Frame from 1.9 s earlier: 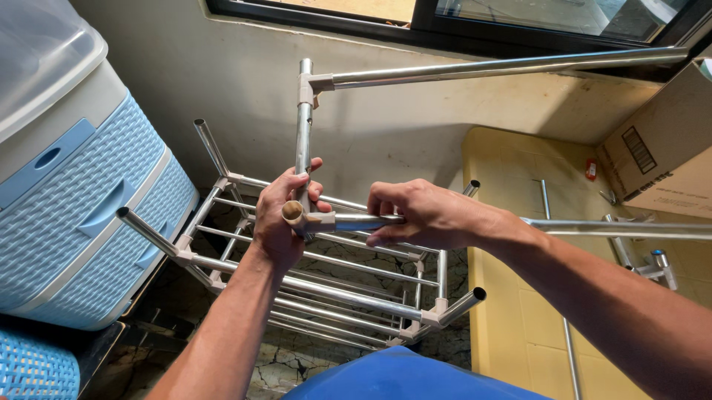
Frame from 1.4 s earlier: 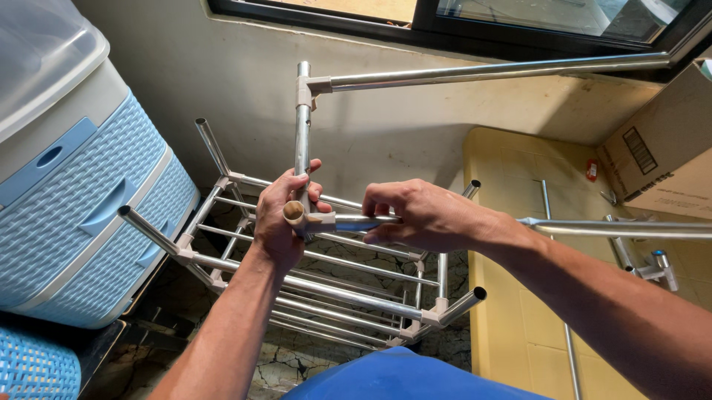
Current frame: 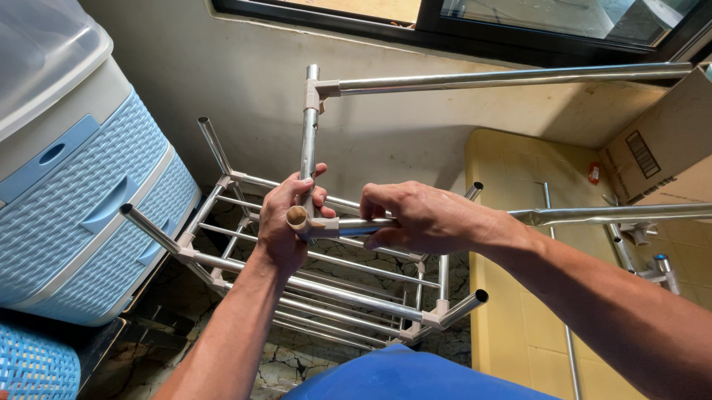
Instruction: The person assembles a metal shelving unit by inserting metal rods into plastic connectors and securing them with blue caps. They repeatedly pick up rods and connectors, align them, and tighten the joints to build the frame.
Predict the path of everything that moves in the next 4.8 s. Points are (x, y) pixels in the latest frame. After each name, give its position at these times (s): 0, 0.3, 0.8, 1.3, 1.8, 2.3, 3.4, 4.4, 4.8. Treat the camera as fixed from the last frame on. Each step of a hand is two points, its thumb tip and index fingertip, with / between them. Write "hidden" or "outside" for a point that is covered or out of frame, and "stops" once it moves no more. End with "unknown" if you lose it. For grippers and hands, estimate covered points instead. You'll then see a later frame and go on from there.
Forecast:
U-shaped metal tube frame with plastic connectors: (308, 152) (307, 154) (307, 153) (310, 154) (305, 151) (318, 151) (324, 152) (313, 151) (309, 149)
left hand: (306, 182)/(323, 166) (306, 184)/(323, 168) (306, 182)/(322, 166) (309, 181)/(326, 168) (306, 177)/(321, 165) (317, 176)/(332, 165) (324, 175)/(338, 167) (310, 174)/(328, 166) (306, 173)/(323, 163)
right hand: (363, 244)/(373, 224) (363, 238)/(370, 232) (362, 238)/(367, 235) (358, 238)/(366, 242) (363, 239)/(374, 228) (374, 246)/(381, 229) (382, 230)/(383, 234) (368, 233)/(380, 240) (368, 234)/(371, 230)

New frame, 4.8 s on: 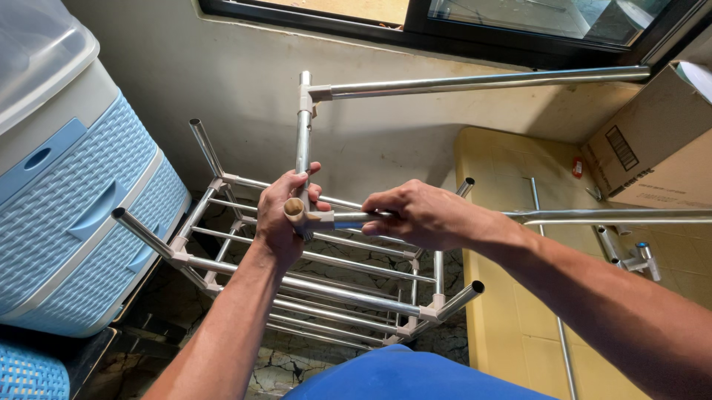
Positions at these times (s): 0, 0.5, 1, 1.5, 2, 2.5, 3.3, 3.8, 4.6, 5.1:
U-shaped metal tube frame with plastic connectors: (304, 150) (300, 152) (292, 147) (296, 145) (301, 144) (301, 145) (305, 150) (326, 143) (334, 139) (316, 135)
left hand: (302, 174)/(318, 164) (300, 175)/(315, 166) (293, 172)/(307, 163) (294, 169)/(311, 160) (299, 167)/(316, 159) (299, 168)/(316, 159) (304, 174)/(319, 166) (319, 168)/(336, 162) (327, 166)/(342, 160) (310, 156)/(326, 152)
right hand: (366, 232)/(368, 228) (365, 233)/(366, 225) (360, 224)/(354, 206) (360, 223)/(358, 211) (362, 223)/(360, 219) (361, 225)/(366, 225) (361, 238)/(370, 221) (355, 218)/(365, 243) (359, 216)/(369, 245) (366, 214)/(390, 212)

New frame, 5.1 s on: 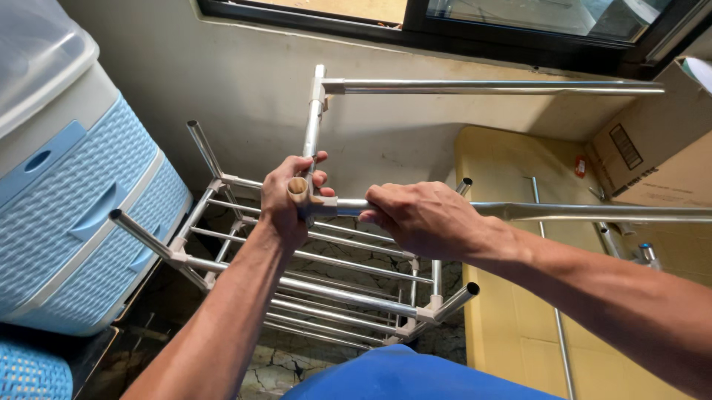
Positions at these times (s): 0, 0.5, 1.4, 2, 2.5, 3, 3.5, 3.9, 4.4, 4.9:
U-shaped metal tube frame with plastic connectors: (310, 138) (312, 154) (313, 153) (308, 157) (318, 156) (307, 153) (303, 163) (263, 154) (252, 154) (280, 107)
left hand: (305, 159)/(322, 154) (307, 175)/(323, 171) (306, 178)/(323, 173) (302, 181)/(319, 176) (309, 177)/(326, 175) (295, 177)/(315, 174) (292, 189)/(313, 185) (253, 181)/(275, 176) (222, 168)/(249, 173) (242, 215)/(268, 215)
right hand: (361, 217)/(386, 215) (356, 225)/(375, 247) (352, 231)/(366, 254) (363, 239)/(390, 246) (365, 236)/(391, 253) (351, 238)/(370, 263) (357, 262)/(365, 266) (431, 264)/(435, 270) (437, 260)/(431, 252) (420, 245)/(417, 235)

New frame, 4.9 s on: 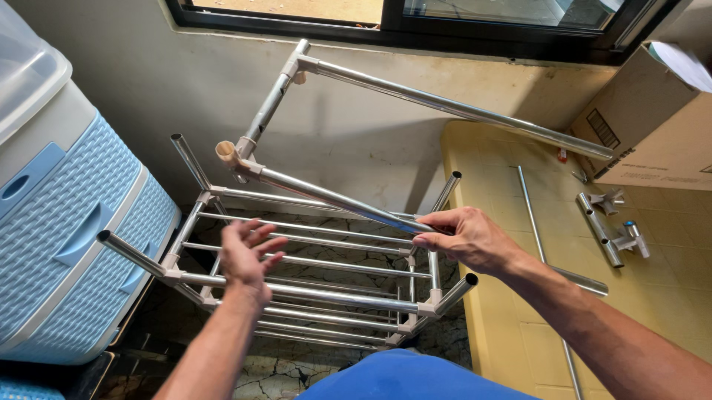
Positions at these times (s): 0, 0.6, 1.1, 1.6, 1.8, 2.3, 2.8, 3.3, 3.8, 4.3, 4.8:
U-shaped metal tube frame with plastic connectors: (267, 111) (257, 121) (212, 116) (186, 86) (176, 58) (210, 66) (253, 81) (276, 111) (320, 137) (286, 169) (273, 171)
thin metal rod: (548, 283) (548, 283) (548, 283) (548, 283) (548, 283) (548, 283) (548, 283) (548, 283) (548, 283) (552, 286) (548, 305)
left hand: (234, 222)/(260, 221) (347, 210)/(350, 211) (294, 197)/(299, 200) (318, 193)/(324, 199) (319, 183)/(327, 189) (265, 182)/(280, 189) (285, 192)/(301, 194) (321, 242)/(329, 246) (349, 278)/(366, 274) (358, 293)/(353, 290) (348, 292)/(346, 288)
right hand: (416, 241)/(412, 231) (387, 253)/(387, 244) (437, 254)/(430, 253) (388, 238)/(394, 257) (366, 232)/(377, 253) (475, 177)/(483, 175) (472, 208)/(454, 224) (501, 226)/(482, 239) (549, 262)/(521, 273) (552, 320)/(568, 312) (553, 359)/(564, 335)

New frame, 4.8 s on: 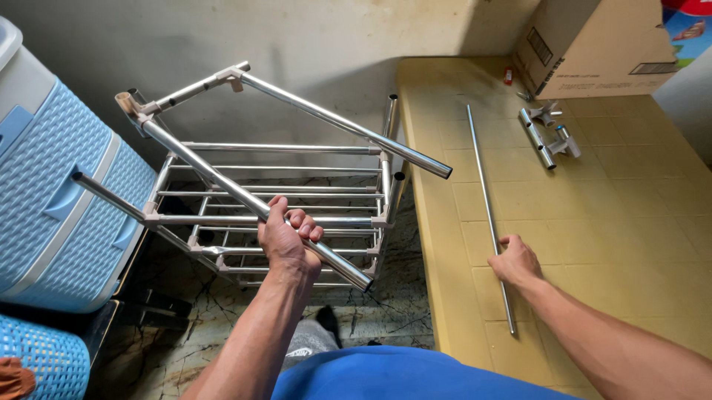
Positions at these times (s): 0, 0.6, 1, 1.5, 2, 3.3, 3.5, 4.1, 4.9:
U-shaped metal tube frame with plastic connectors: (189, 92) (207, 78) (215, 85) (235, 73) (257, 70) (207, 162) (178, 190) (127, 153) (203, 88)
thin metal rod: (489, 213) (499, 247) (497, 234) (500, 239) (491, 233) stops
left hand: (280, 199)/(280, 198) (286, 189)/(286, 189) (291, 192)/(290, 189) (305, 183)/(305, 182) (324, 188)/(323, 190) (346, 169)/(345, 146) (368, 161)/(364, 136) (350, 124)/(332, 135) (400, 64)/(386, 80)
right hand: (495, 259)/(506, 239) (500, 294)/(512, 289) (503, 282)/(514, 271) (492, 246)/(501, 244) (507, 170)/(479, 182) (479, 151)/(462, 164) (457, 143)/(441, 158) (438, 107)/(420, 128) (530, 124)/(538, 122)

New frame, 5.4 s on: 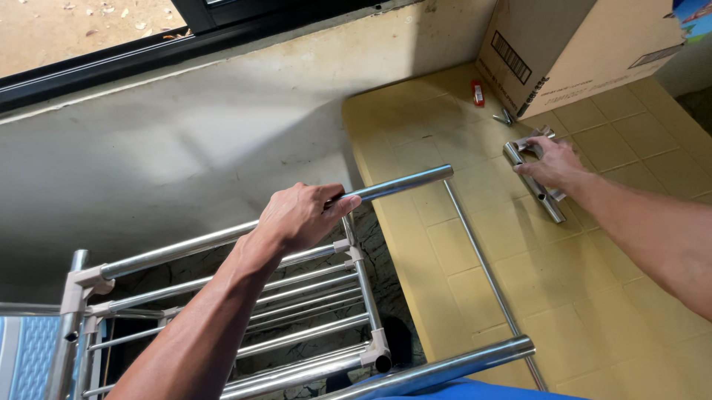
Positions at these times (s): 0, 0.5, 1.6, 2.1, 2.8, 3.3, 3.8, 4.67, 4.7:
U-shaped metal tube frame with plastic connectors: (66, 350) (78, 351) outside outside outside outside outside outside outside
short metal tube with holes: (534, 183) (525, 196) (486, 271) (483, 285) (493, 287) (493, 287) (493, 287) hidden hidden
plastic connector with blue-tipped metal stub: (557, 189) hidden (506, 251) (511, 265) (515, 258) (515, 244) (433, 228) (364, 274) (363, 276)
plastic connector with plain metal stub: (538, 140) (522, 151) (568, 249) (576, 253) stops
left hand: (357, 199)/(334, 212) (352, 202)/(332, 217) (347, 225)/(330, 239) (343, 238)/(324, 251) (331, 264)/(311, 272) (293, 271)/(278, 278) (261, 291)/(251, 298) (209, 343)/(210, 338) (208, 345)/(208, 339)
right hand: (516, 170)/(530, 141) (493, 178)/(507, 153) (483, 284)/(494, 253) (481, 294)/(506, 265) (512, 266)/(543, 256) (521, 259)/(536, 251) (449, 240)/(454, 226) (362, 288)/(370, 263) (360, 291)/(367, 267)

